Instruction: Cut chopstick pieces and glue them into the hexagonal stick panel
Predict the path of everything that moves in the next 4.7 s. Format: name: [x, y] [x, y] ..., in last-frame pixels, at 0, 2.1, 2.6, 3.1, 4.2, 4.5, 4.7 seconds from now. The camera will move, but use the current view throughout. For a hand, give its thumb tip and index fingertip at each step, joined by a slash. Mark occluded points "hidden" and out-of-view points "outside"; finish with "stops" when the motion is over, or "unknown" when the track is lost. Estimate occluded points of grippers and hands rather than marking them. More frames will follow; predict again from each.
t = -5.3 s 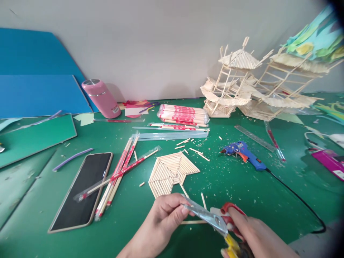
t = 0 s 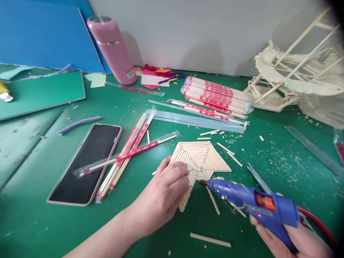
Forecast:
blue hot glue gun: hidden hidden hidden [269, 217] [295, 172] [299, 164] [294, 166]
left hand: [184, 188]/[196, 187] [185, 186]/[197, 187] [183, 187]/[196, 187] [183, 187]/[196, 187] [185, 187]/[196, 188] [182, 184]/[191, 184] [192, 194]/[198, 197]

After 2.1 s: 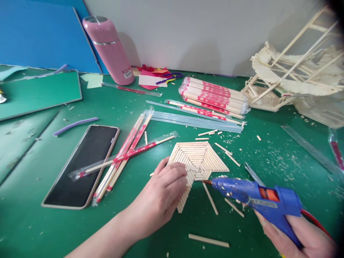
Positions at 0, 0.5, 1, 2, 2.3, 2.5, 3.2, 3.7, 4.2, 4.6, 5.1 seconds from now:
blue hot glue gun: hidden hidden [266, 217] [291, 171] [296, 163] [290, 166] stops
short cut chopstick piece: hidden hidden hidden hidden hidden [195, 194] [203, 206] [200, 180] stops
left hand: [183, 187]/[195, 188] [181, 188]/[194, 188] [181, 188]/[193, 188] [183, 188]/[194, 189] [179, 185]/[188, 185] [190, 195]/[195, 198] [198, 208]/[204, 213] [185, 187]/[191, 171] [185, 185]/[192, 174] [185, 186]/[191, 174] [196, 194]/[199, 190]

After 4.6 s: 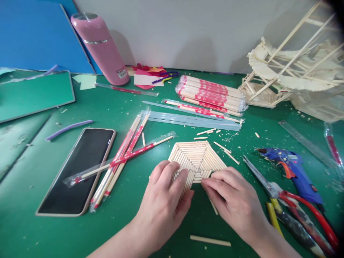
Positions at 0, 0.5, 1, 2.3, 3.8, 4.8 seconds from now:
short cut chopstick piece: [197, 182] [198, 182] [198, 181] [196, 189] stops
left hand: [185, 188]/[191, 175] [196, 194]/[200, 190] [194, 193]/[198, 191] [191, 181]/[191, 157] [188, 188]/[195, 172] [187, 188]/[197, 167]
right hand: [208, 187]/[201, 185] [207, 184]/[206, 179] [207, 184]/[207, 176] [223, 176]/[221, 157] [208, 191]/[212, 170] [205, 192]/[212, 168]

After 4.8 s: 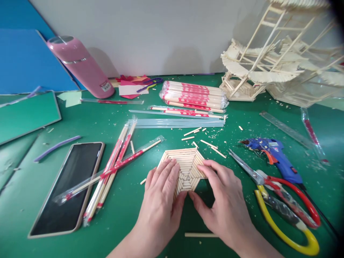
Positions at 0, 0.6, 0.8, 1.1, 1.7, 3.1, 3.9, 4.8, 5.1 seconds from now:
long chopstick piece: [203, 235] [203, 235] [203, 235] [203, 235] [203, 235] [203, 235] [198, 205] [196, 195] [194, 193]
left hand: [177, 189]/[183, 167] [183, 190]/[183, 168] [184, 191]/[182, 167] [182, 195]/[180, 172] outside [188, 186]/[187, 186] [178, 214]/[182, 218] [170, 201]/[180, 198] [175, 195]/[183, 190]
right hand: [195, 190]/[199, 166] [244, 188]/[243, 170] [272, 193]/[260, 177] unknown

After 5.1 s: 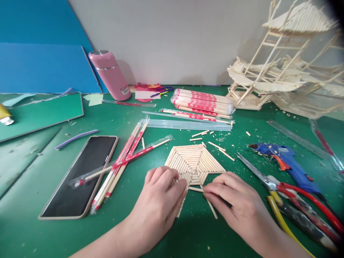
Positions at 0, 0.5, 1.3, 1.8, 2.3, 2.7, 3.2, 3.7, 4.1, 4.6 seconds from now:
left hand: [183, 190]/[191, 186] [183, 191]/[191, 188] [186, 187]/[191, 189] [188, 183]/[188, 191] stops
right hand: [211, 193]/[203, 193] [210, 190]/[204, 189] [209, 186]/[208, 189] [209, 186]/[207, 185] [212, 188]/[206, 188] [212, 188]/[206, 187] [211, 187]/[206, 188] [210, 187]/[206, 188] [211, 187]/[205, 189] [211, 186]/[206, 183]

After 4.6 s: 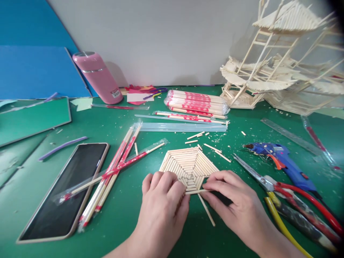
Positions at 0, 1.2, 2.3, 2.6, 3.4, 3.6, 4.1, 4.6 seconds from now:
left hand: [184, 190]/[187, 196] [176, 183]/[183, 180] [188, 187]/[194, 195] [187, 188]/[194, 193] [190, 188]/[191, 189] [191, 189]/[192, 191] stops

